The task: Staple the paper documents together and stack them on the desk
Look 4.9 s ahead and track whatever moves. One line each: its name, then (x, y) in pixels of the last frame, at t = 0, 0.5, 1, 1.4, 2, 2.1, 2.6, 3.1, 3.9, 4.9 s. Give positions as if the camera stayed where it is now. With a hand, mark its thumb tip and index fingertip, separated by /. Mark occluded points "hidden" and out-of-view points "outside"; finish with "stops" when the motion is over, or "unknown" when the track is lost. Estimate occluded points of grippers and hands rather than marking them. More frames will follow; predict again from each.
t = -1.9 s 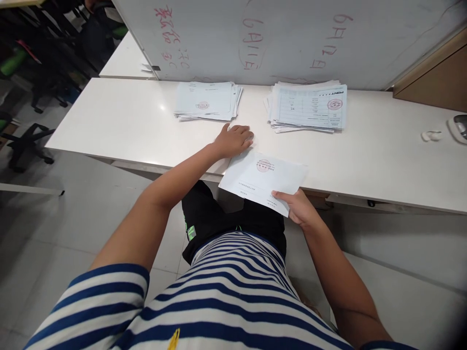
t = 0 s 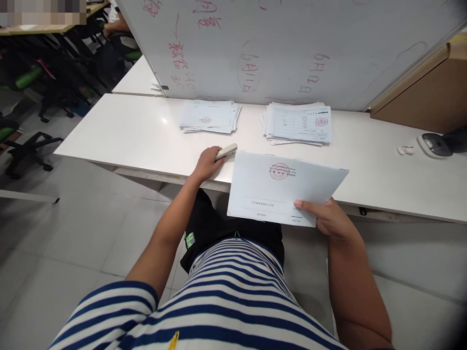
pale blue document with red stamp: (281, 189) (280, 177) (294, 122) (301, 122) stops
pale blue sheets with black logo: (208, 116) (208, 116) (208, 116) (208, 116) (208, 116) (208, 116) (214, 108) (223, 95) (254, 152) (254, 151)
left hand: (223, 159)/(224, 156) (224, 159)/(223, 155) (223, 158)/(222, 153) (223, 157)/(223, 154) (214, 133)/(216, 133) (218, 125)/(217, 123) (222, 122)/(211, 117) (219, 116)/(212, 111) (226, 118)/(211, 109) (218, 122)/(206, 115)
right hand: (295, 199)/(295, 180) (293, 185)/(294, 173) (312, 130)/(313, 127) (301, 124)/(309, 100) (251, 179)/(246, 169) (253, 178)/(249, 170) (252, 177)/(248, 168) (254, 173)/(252, 161) (275, 155)/(280, 148) (275, 155)/(277, 149)

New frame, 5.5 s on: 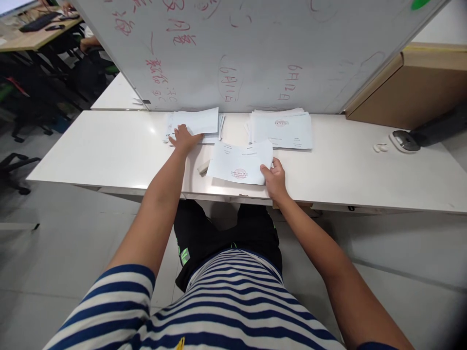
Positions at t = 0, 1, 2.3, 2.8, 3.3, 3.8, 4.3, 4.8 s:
pale blue sheets with black logo: (240, 162) (242, 163) (259, 178) (263, 183) (263, 188) (262, 193) (266, 175) (261, 180)
left hand: (202, 136)/(185, 126) (193, 132)/(185, 129) (239, 172)/(232, 160) (233, 180)/(225, 162) (230, 190)/(229, 166) (222, 187)/(220, 177) (240, 175)/(237, 167) (241, 176)/(238, 167)
right hand: (261, 164)/(264, 158) (262, 164)/(265, 157) (281, 172)/(279, 171) (280, 181)/(282, 176) (279, 190)/(279, 183) (282, 200)/(280, 183) (285, 180)/(289, 164) (282, 183)/(282, 178)

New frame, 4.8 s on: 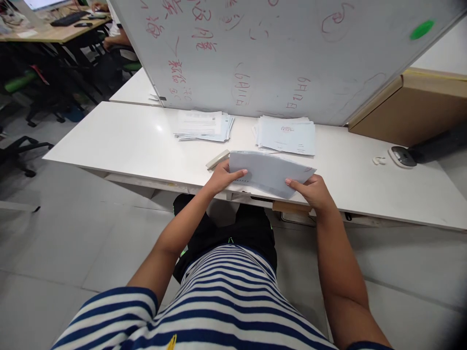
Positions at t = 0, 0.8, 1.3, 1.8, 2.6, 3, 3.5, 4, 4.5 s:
beige stapler: (217, 159) (217, 159) (222, 159) (226, 158) stops
pale blue sheets with black logo: (268, 173) (264, 173) (283, 170) (265, 185) (257, 185) (257, 186) (255, 187) (258, 187) (287, 180)
left hand: (247, 171)/(245, 163) (243, 174)/(244, 175) (233, 159)/(233, 155) (225, 156)/(231, 155) (228, 150)/(230, 144) (228, 151)/(230, 145) (229, 152)/(231, 147) (228, 149)/(230, 149) (227, 148)/(229, 153)
right hand: (285, 181)/(285, 177) (274, 183)/(274, 184) (287, 186)/(293, 187) (276, 194)/(277, 191) (267, 192)/(268, 189) (266, 192)/(268, 189) (265, 193)/(267, 189) (266, 193)/(270, 189) (298, 191)/(304, 185)

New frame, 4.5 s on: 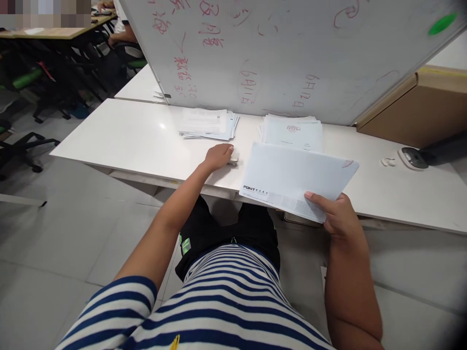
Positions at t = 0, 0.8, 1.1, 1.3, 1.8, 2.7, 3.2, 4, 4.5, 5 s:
pale blue sheets with black logo: (293, 180) (284, 183) (283, 182) (286, 173) (296, 128) (293, 134) stops
left hand: (232, 147)/(233, 152) (233, 146)/(233, 155) (233, 146)/(233, 155) (233, 146)/(232, 156) (232, 146)/(232, 155) (231, 146)/(232, 155) (231, 142)/(230, 142) (224, 139)/(224, 133) (220, 141)/(221, 136) (218, 138)/(220, 139)
right hand: (304, 191)/(310, 185) (294, 191)/(299, 186) (293, 191)/(298, 185) (296, 182)/(302, 177) (305, 136)/(311, 131) (271, 168)/(268, 157) (272, 167)/(268, 159) stops

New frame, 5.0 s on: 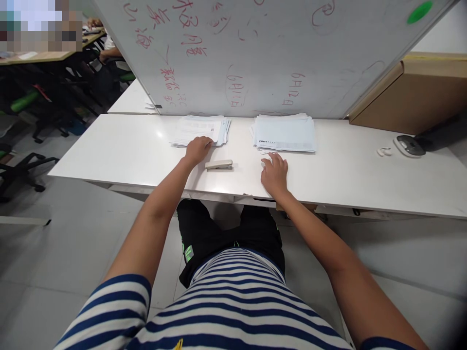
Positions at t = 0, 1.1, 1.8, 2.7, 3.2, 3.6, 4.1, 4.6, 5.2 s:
white printed sheets with QR code: (198, 129) (267, 179) (265, 179) (266, 177) (272, 179) (276, 180) (273, 179) (265, 193) (255, 195)
left hand: (211, 144)/(213, 145) (242, 178)/(236, 161) (232, 172)/(233, 169) (228, 173)/(226, 172) (235, 175)/(229, 157) (238, 174)/(239, 176) (238, 173)/(235, 178) (237, 176)/(237, 177) (237, 180)/(227, 160)
right hand: (267, 169)/(261, 162) (288, 187)/(285, 179) (289, 183)/(292, 181) (291, 184)/(289, 184) (297, 181)/(294, 182) (302, 182)/(299, 185) (296, 186)/(295, 191) (294, 199)/(292, 199) (274, 207)/(280, 203)

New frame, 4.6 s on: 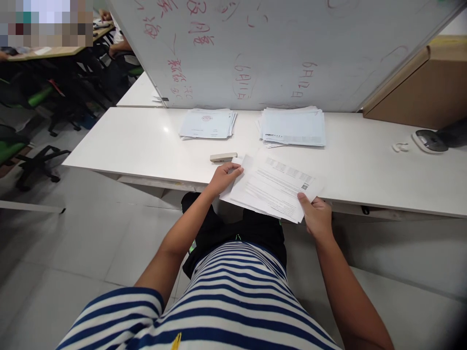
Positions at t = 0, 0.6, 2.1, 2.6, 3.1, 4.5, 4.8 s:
beige stapler: (223, 157) (223, 157) (223, 157) (232, 158) stops
white printed sheets with QR code: (270, 187) (260, 188) (274, 168) (267, 178) (262, 178) (268, 179) (286, 176)
left hand: (242, 169)/(242, 170) (242, 172)/(232, 152) (239, 159)/(239, 151) (234, 151)/(234, 142) (234, 152)/(236, 147) (235, 151)/(238, 154) (235, 151)/(235, 158)
right hand: (299, 194)/(298, 194) (278, 201)/(285, 198) (288, 181)/(291, 177) (280, 186)/(280, 182) (274, 185)/(274, 180) (279, 186)/(280, 181) (300, 185)/(300, 179)

